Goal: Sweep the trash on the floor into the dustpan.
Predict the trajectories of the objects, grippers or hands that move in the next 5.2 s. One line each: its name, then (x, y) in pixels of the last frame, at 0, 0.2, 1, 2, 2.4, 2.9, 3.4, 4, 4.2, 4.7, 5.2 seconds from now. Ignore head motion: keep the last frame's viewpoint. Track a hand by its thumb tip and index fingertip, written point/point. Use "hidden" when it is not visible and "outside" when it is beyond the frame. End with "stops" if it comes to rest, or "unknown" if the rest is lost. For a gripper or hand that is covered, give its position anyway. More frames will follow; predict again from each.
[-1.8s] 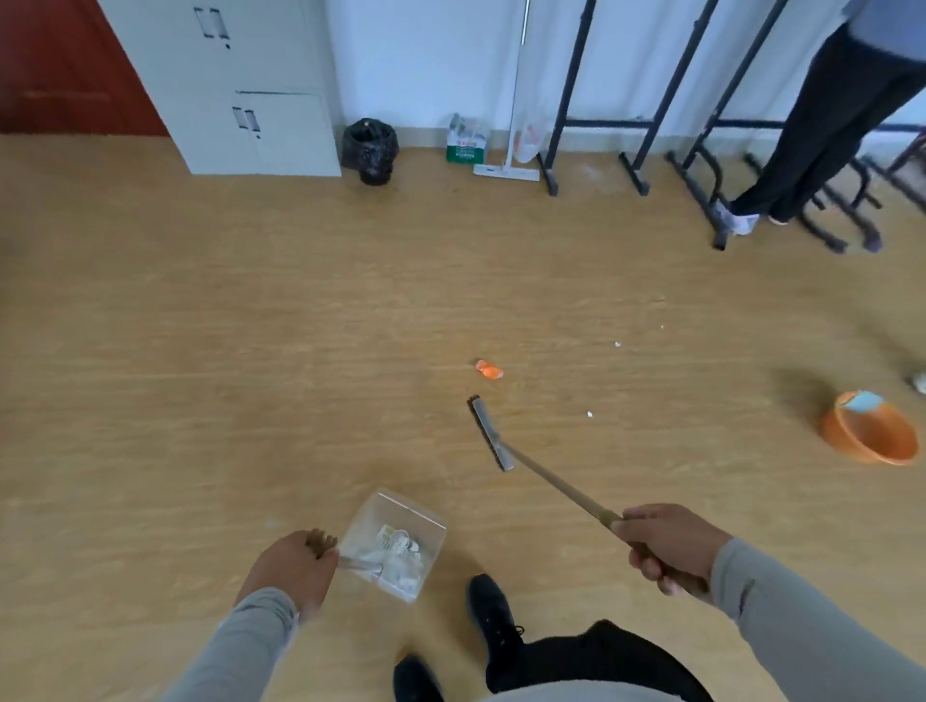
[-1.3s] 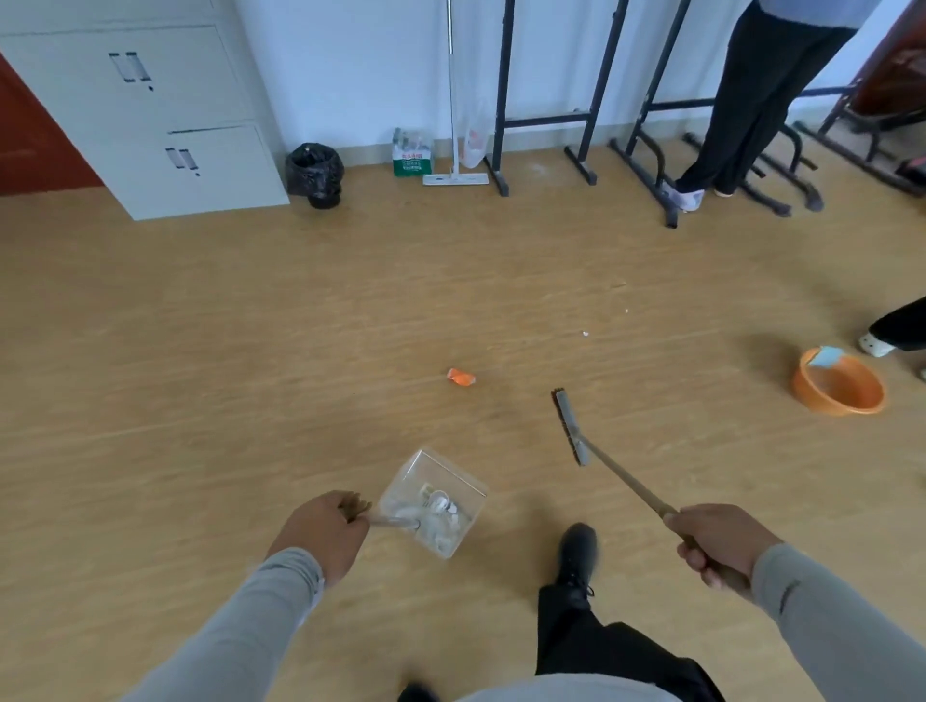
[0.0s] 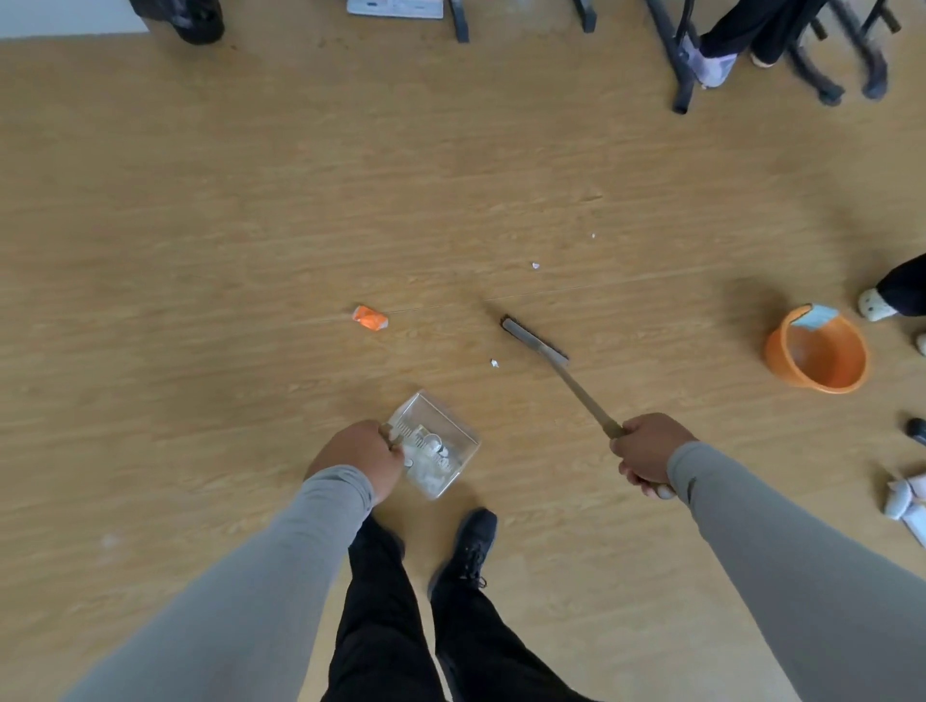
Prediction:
long-handled broom: (564, 376) (546, 402) (512, 434) (579, 450) (543, 421) (482, 448) (530, 379) (409, 241) (346, 179) (310, 165) (337, 164)
clear long-handled dustpan: (433, 444) (432, 438) (425, 431) (431, 428) (423, 430) (412, 439) (392, 445) (265, 368) (211, 327) (189, 258) (226, 257)
crumpled white paper trash: (428, 454) (428, 448) (424, 438) (428, 439) (421, 442) (411, 446) (392, 456) (270, 387) (214, 344) (188, 271) (220, 268)
left hand: (393, 443)/(389, 449) (393, 441)/(388, 448) (389, 432)/(384, 434) (393, 429)/(388, 432) (388, 437)/(382, 438) (388, 439)/(383, 445) (327, 437)/(324, 440) (184, 329)/(176, 341) (138, 293)/(137, 302) (133, 257)/(128, 265) (175, 262)/(172, 263)
right hand: (626, 450)/(620, 457) (614, 493)/(607, 497) (638, 505)/(624, 487) (602, 549)/(597, 544) (662, 534)/(644, 515) (586, 530)/(575, 495) (621, 478)/(614, 438) (497, 337)/(494, 317) (439, 292)/(442, 268) (381, 244)/(390, 242) (398, 230)/(411, 217)

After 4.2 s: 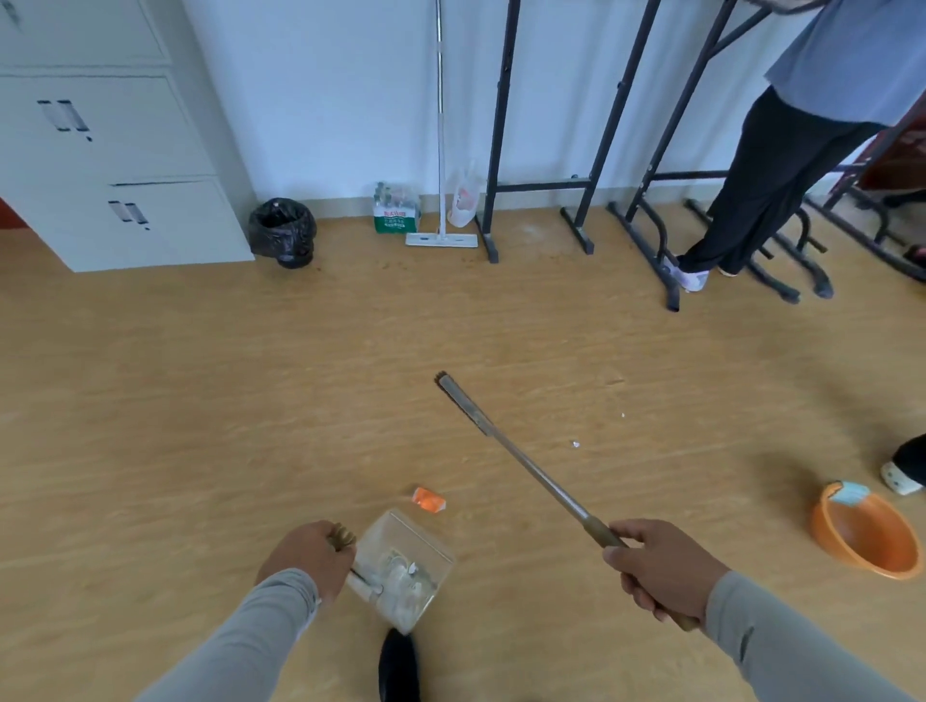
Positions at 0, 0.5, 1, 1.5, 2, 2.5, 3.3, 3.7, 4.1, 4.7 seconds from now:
long-handled broom: (521, 457) (466, 426) (475, 416) (451, 441) (444, 461) (455, 482) (659, 437) (675, 411) (657, 369) (620, 366)
clear long-handled dustpan: (398, 569) (366, 498) (378, 487) (374, 482) (373, 482) (379, 491) (527, 406) (563, 379) (562, 352) (570, 347)
orange wrapper: (428, 499) (428, 499) (428, 499) (428, 499) (381, 487) (394, 502) (538, 421) (573, 394) (567, 363) (572, 355)
crumpled white paper trash: (401, 585) (365, 510) (374, 497) (373, 492) (366, 492) (372, 499) (521, 410) (559, 382) (556, 353) (563, 348)
left hand: (348, 542)/(342, 548) (325, 499)/(321, 507) (340, 494)/(338, 495) (349, 491)/(344, 498) (348, 485)/(344, 493) (347, 499)/(344, 503) (481, 392)/(477, 390) (522, 361)/(522, 360) (536, 340)/(533, 341) (559, 335)/(553, 338)
right hand: (610, 555)/(601, 529) (537, 498)/(533, 489) (538, 478)/(537, 460) (504, 489)/(499, 487) (521, 502)/(511, 492) (546, 528)/(536, 513) (699, 503)/(692, 508) (712, 466)/(706, 473) (692, 415)/(688, 409) (642, 408)/(634, 411)

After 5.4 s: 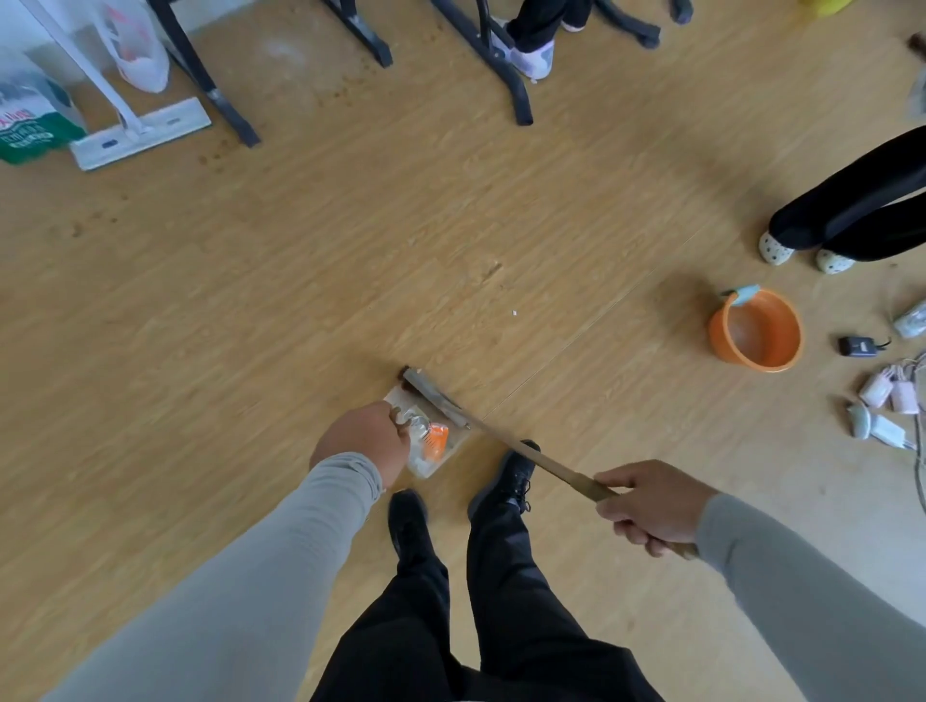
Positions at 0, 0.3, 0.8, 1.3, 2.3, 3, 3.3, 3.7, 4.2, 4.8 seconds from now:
long-handled broom: (499, 436) (563, 390) (645, 285) (594, 316) (573, 315) (397, 344) (320, 357) (316, 297) (325, 29) outside
clear long-handled dustpan: (425, 428) (434, 419) (497, 345) (502, 323) (474, 342) (284, 445) (149, 490) (103, 429) (170, 152) outside
orange wrapper: (435, 441) (446, 436) (496, 369) (502, 355) (484, 367) (344, 427) (244, 446) (207, 401) (247, 201) (186, 22)
crumpled white paper trash: (414, 431) (425, 426) (487, 351) (496, 329) (467, 351) (282, 459) (152, 504) (107, 441) (174, 166) outside
left hand: (401, 421)/(391, 428) (400, 423)/(390, 418) (467, 345)/(461, 348) (465, 331)/(458, 335) (448, 351)/(441, 357) (192, 503)/(187, 494) (67, 578)/(66, 556) (10, 516)/(0, 519) (50, 207)/(38, 214) outside
right hand: (610, 516)/(594, 487) (691, 495)/(674, 463) (698, 354)/(687, 345) (699, 382)/(676, 369) (702, 380)/(686, 369) (520, 402)/(525, 423) (455, 399)/(463, 415) (433, 333)/(440, 348) (445, 94)/(441, 83) outside

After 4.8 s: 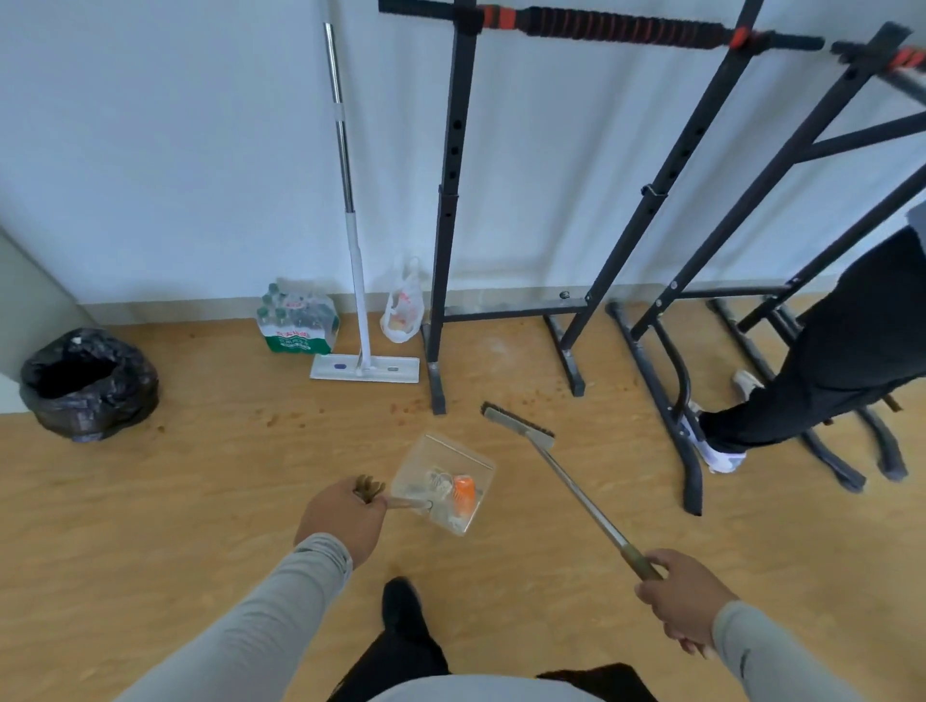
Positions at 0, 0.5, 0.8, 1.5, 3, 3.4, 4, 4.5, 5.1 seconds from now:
long-handled broom: (561, 473) (568, 352) (569, 302) (579, 349) (594, 351) (587, 336) (562, 351) (536, 302) (544, 342)
clear long-handled dustpan: (441, 482) (473, 387) (510, 347) (528, 374) (527, 375) (517, 371) (511, 363) (504, 357) (511, 362)
orange wrapper: (463, 495) (491, 395) (526, 352) (543, 378) (540, 380) (530, 375) (524, 367) (516, 361) (523, 367)
crumpled white paper trash: (438, 489) (470, 393) (510, 352) (528, 378) (526, 379) (516, 375) (510, 367) (504, 361) (510, 366)
left hand: (381, 491)/(377, 502) (427, 388)/(419, 391) (475, 358)/(461, 364) (501, 391)/(488, 395) (506, 388)/(495, 390) (506, 382)/(498, 386) (501, 375)/(492, 379) (504, 381)/(497, 384) (500, 383)/(494, 386)
right hand: (649, 592)/(642, 561) (632, 405)/(621, 396) (623, 338)/(611, 335) (653, 383)/(635, 381) (650, 390)/(635, 393) (669, 358)/(656, 357) (643, 376)/(628, 375) (567, 333)/(559, 330) (639, 362)/(620, 352)

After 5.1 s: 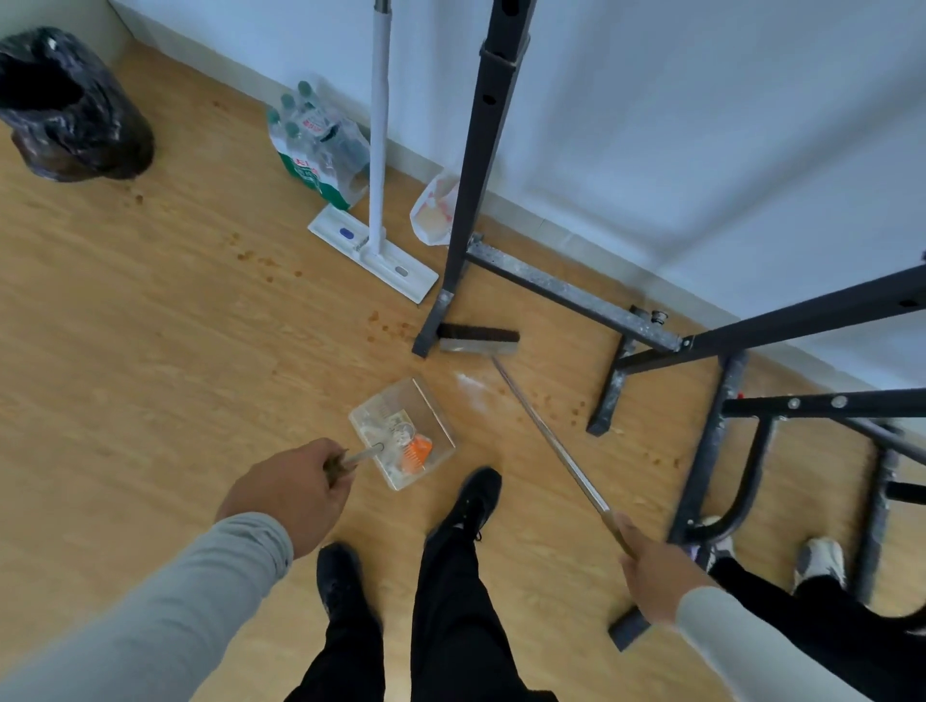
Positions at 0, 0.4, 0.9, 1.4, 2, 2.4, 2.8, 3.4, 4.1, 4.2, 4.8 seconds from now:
long-handled broom: (524, 402) (556, 416) (528, 389) (595, 425) (542, 550) (589, 513) (476, 595) (479, 481) (551, 568) (539, 562) (494, 583)
clear long-handled dustpan: (402, 433) (387, 447) (411, 423) (410, 424) (389, 490) (367, 554) (368, 549) (353, 542) (346, 547) (348, 549) (342, 554)
orange wrapper: (415, 453) (401, 468) (423, 443) (425, 443) (402, 513) (381, 578) (377, 575) (362, 567) (352, 571) (354, 574) (344, 581)
crumpled white paper trash: (395, 439) (378, 455) (402, 429) (404, 428) (380, 497) (359, 560) (356, 558) (342, 550) (333, 552) (335, 555) (329, 562)
left hand: (346, 465)/(342, 457) (347, 465)/(341, 454) (349, 455)/(341, 445) (353, 455)/(346, 443) (333, 488)/(327, 471) (312, 558)/(309, 542) (318, 553)/(316, 531) (313, 547)/(314, 525) (317, 542)/(313, 535) stops
right hand: (626, 552)/(620, 504) (657, 609)/(651, 566) (627, 550)/(612, 506) (775, 599)/(744, 553) outside/(657, 684) (662, 690)/(651, 640) outside (562, 627)/(552, 565) outside outside/(593, 691) outside

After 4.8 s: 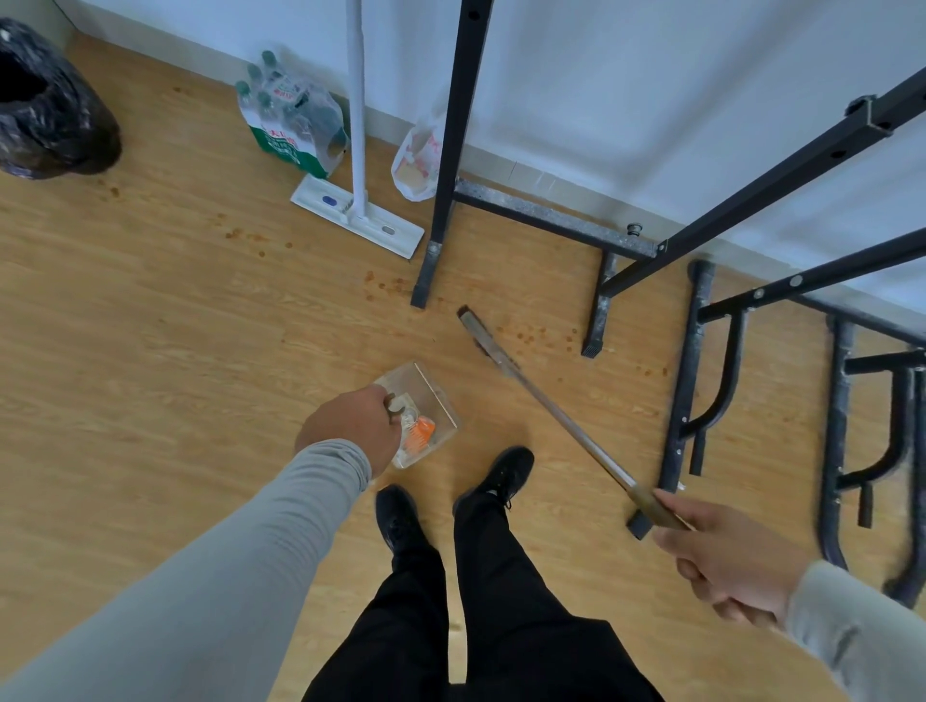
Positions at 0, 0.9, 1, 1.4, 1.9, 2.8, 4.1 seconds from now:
long-handled broom: (547, 404) (552, 415) (526, 445) (572, 439) (490, 481) (571, 505) (792, 550)
clear long-handled dustpan: (414, 414) (420, 417) (419, 418) (412, 430) (392, 449) (414, 469) (653, 569)
orange wrapper: (420, 434) (426, 437) (427, 439) (424, 452) (405, 470) (432, 495) (670, 596)
crumpled white paper trash: (404, 421) (408, 424) (409, 425) (400, 439) (380, 462) (408, 476) (649, 577)
left hand: (390, 408)/(383, 408) (392, 406)/(384, 405) (389, 407)/(381, 407) (370, 424)/(363, 424) (353, 442)/(344, 441) (355, 459)/(348, 449) (582, 590)/(556, 574)
right hand: (663, 539)/(642, 502) (635, 524)/(602, 494) (619, 561)/(586, 526) (731, 569)/(697, 530) (621, 596)/(591, 552) (704, 667)/(677, 607) (840, 680)/(829, 681)

